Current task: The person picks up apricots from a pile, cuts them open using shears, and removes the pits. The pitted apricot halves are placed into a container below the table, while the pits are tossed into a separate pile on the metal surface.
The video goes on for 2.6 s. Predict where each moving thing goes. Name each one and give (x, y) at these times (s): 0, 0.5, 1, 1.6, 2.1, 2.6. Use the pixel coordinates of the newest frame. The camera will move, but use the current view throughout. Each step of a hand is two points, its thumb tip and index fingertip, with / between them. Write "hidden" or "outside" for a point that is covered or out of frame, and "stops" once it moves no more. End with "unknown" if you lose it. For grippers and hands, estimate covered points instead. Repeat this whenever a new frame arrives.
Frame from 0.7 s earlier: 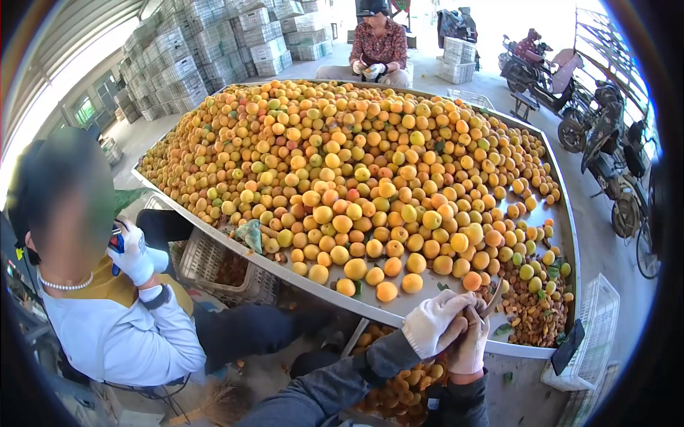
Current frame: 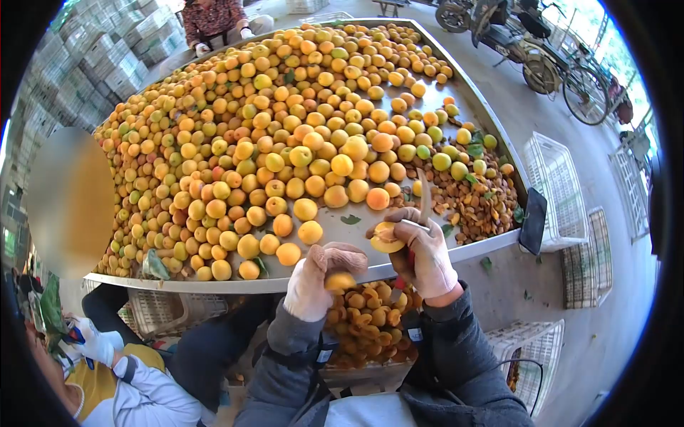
red-handled curved cutting tool: (419, 230) (438, 230) (437, 241) (423, 225) (332, 263) (399, 232)
orange apricot half: (340, 282) (356, 266) (374, 279) (348, 267) (328, 245) (331, 246)
left hand: (310, 246)/(353, 242) (337, 245)/(363, 246) (362, 254)/(379, 262) (329, 244)/(358, 238) (317, 244)/(325, 227) (310, 239)/(330, 231)
right hand: (400, 224)/(391, 219) (434, 202)/(423, 186) (417, 229)/(401, 208) (432, 191)/(420, 178) (335, 265)/(329, 252) (378, 233)/(384, 209)

